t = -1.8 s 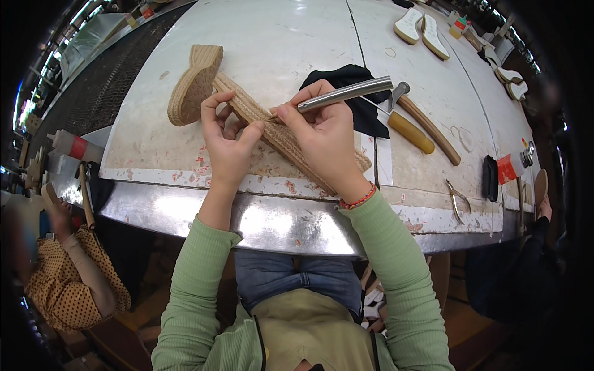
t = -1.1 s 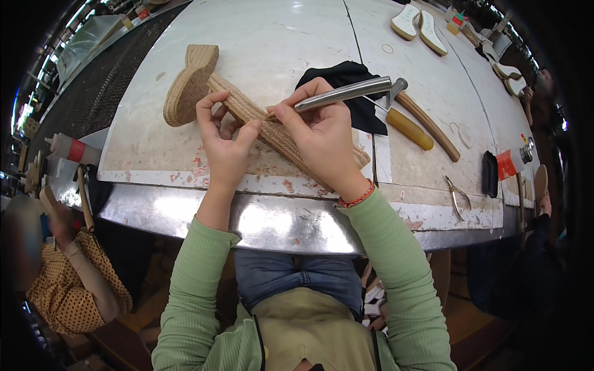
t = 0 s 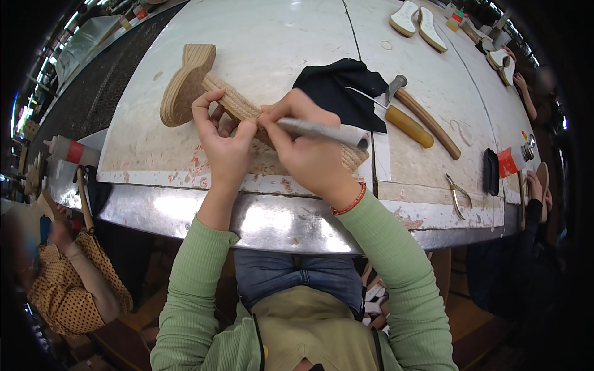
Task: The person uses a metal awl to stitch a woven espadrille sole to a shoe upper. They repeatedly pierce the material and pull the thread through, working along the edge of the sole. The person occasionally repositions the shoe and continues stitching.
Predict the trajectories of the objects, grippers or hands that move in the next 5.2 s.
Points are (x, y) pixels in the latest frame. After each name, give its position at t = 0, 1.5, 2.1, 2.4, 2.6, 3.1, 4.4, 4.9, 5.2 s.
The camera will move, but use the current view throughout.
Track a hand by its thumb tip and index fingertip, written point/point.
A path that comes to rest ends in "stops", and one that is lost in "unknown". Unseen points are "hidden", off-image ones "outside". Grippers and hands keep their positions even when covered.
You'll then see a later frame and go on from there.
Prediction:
woven jute wedge sole: (265, 132) (283, 139) stops
metal-handled awl: (311, 131) (339, 93) (344, 87) (340, 104) (346, 102) (343, 94) (334, 82) (320, 84) (340, 82)
left hand: (253, 118)/(221, 90) (268, 126)/(242, 83) (269, 128)/(241, 81) (266, 129)/(242, 82) stops
right hand: (266, 117)/(279, 119) (285, 103)/(297, 106) (289, 100)/(302, 100) (283, 111)/(294, 114) (288, 108)/(299, 109) (288, 103)/(300, 102) (284, 103)/(296, 93) (289, 94)/(298, 89) (293, 97)/(306, 91)

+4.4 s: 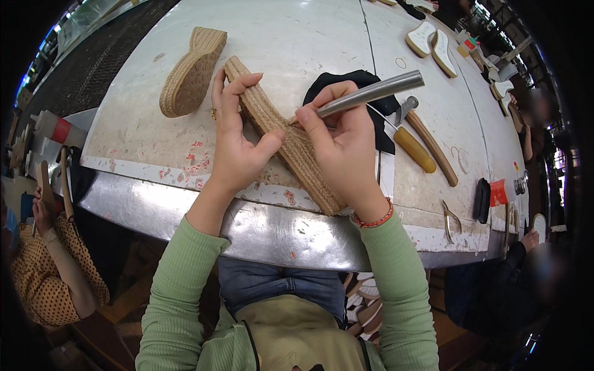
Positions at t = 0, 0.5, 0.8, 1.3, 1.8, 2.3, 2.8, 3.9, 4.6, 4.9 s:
metal-handled awl: (357, 97) (338, 95) (363, 98) (343, 187) (333, 197) (355, 171) (341, 184) (359, 159) (351, 172) (342, 182)
right hand: (300, 110)/(315, 102) (304, 101)/(313, 96) (312, 106)/(325, 101) (301, 152)/(312, 156) (295, 154)/(306, 159) (304, 142)/(318, 146) (297, 146)/(310, 150) (300, 135)/(318, 140) (297, 141)/(315, 145) (295, 142)/(311, 147)

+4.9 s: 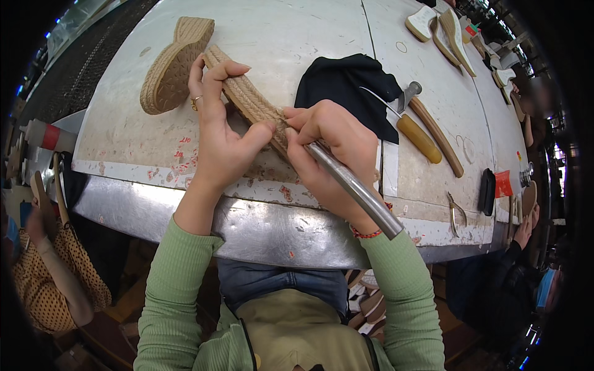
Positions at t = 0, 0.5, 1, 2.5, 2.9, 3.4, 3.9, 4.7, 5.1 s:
metal-handled awl: (343, 177) (360, 163) (337, 186) (359, 156) (348, 164) (363, 155) (359, 152) (367, 147) (361, 150)
right hand: (291, 134)/(308, 139) (293, 131)/(313, 137) (290, 136)/(305, 142) (295, 127)/(314, 132) (293, 128)/(311, 135) (297, 125)/(316, 130) stops

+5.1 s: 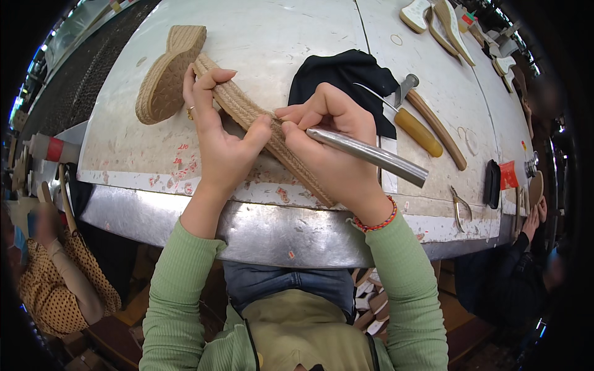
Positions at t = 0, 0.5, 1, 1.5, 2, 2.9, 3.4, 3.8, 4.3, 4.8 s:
woven jute wedge sole: (277, 140) (276, 143) (276, 152) (279, 151) (280, 156) stops
metal-handled awl: (354, 147) (347, 158) (383, 112) (356, 102) (352, 105) (363, 129) (368, 137) (364, 153) (357, 107) (359, 120)
left hand: (261, 117)/(231, 75) (263, 116)/(231, 74) (259, 125)/(248, 80) (264, 136)/(254, 82) (268, 138)/(259, 83) (269, 149)/(261, 80) (268, 145)/(261, 78) stops
right hand: (287, 125)/(304, 129) (287, 126)/(304, 130) (315, 129)/(329, 103) (302, 126)/(323, 103) (301, 131)/(321, 110) (303, 147)/(326, 135) (304, 144)/(326, 139) (297, 150)/(320, 151) (294, 133)/(311, 121) (300, 140)/(317, 126)

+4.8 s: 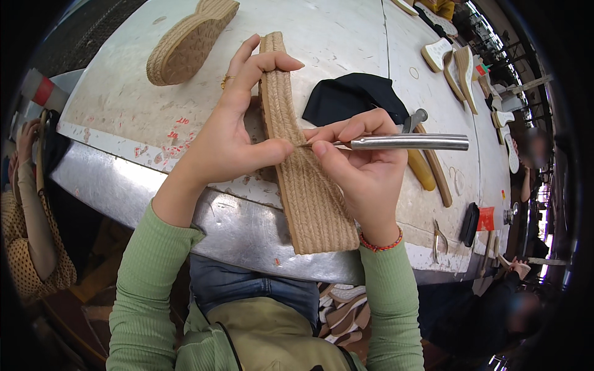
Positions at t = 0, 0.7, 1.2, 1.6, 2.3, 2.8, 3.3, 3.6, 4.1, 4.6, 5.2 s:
metal-handled awl: (385, 142) (385, 143) (386, 124) (384, 128) (380, 133) (383, 133) (382, 124) (387, 129) (379, 126) (378, 125) (383, 132)
right hand: (321, 146)/(343, 136) (316, 143)/(337, 134) (318, 136)/(338, 119) (316, 139)/(337, 124) (319, 136)/(343, 126) (328, 136)/(346, 127) (334, 127)/(352, 113) (329, 129)/(350, 116) (330, 130)/(348, 117) (328, 128)/(347, 114) (329, 131)/(348, 122)

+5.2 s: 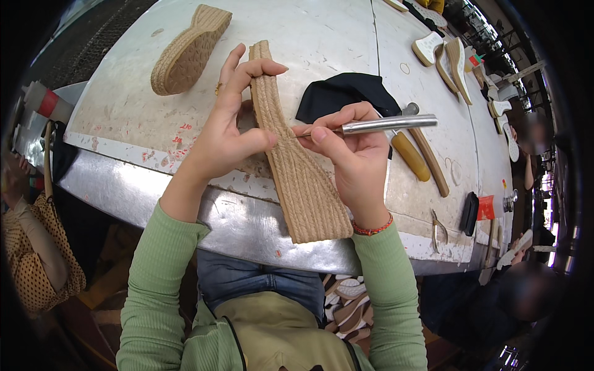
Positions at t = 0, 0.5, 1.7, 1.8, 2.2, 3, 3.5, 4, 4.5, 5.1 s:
woven jute wedge sole: (289, 152) (288, 153) (286, 149) (285, 149) (284, 150) (281, 149) (278, 154) (269, 142) (275, 148) (274, 149)
metal-handled awl: (369, 126) (368, 144) (366, 157) (365, 158) (355, 157) (347, 178) (411, 129) (410, 129) (354, 121) (351, 128)
left hand: (271, 134)/(280, 72) (271, 135)/(282, 72) (264, 126)/(282, 73) (264, 124)/(281, 72) (263, 121)/(281, 74) (261, 126)/(281, 75) (272, 119)/(269, 70) (242, 98)/(219, 42) (263, 132)/(253, 51) (264, 130)/(259, 58)
right hand: (319, 129)/(337, 119) (307, 142)/(325, 133) (313, 136)/(328, 131) (309, 137)/(323, 133) (296, 135)/(316, 134) (294, 141)/(310, 149) (381, 103)/(386, 109) (383, 104)/(388, 109) (296, 125)/(320, 118) (293, 132)/(313, 124)

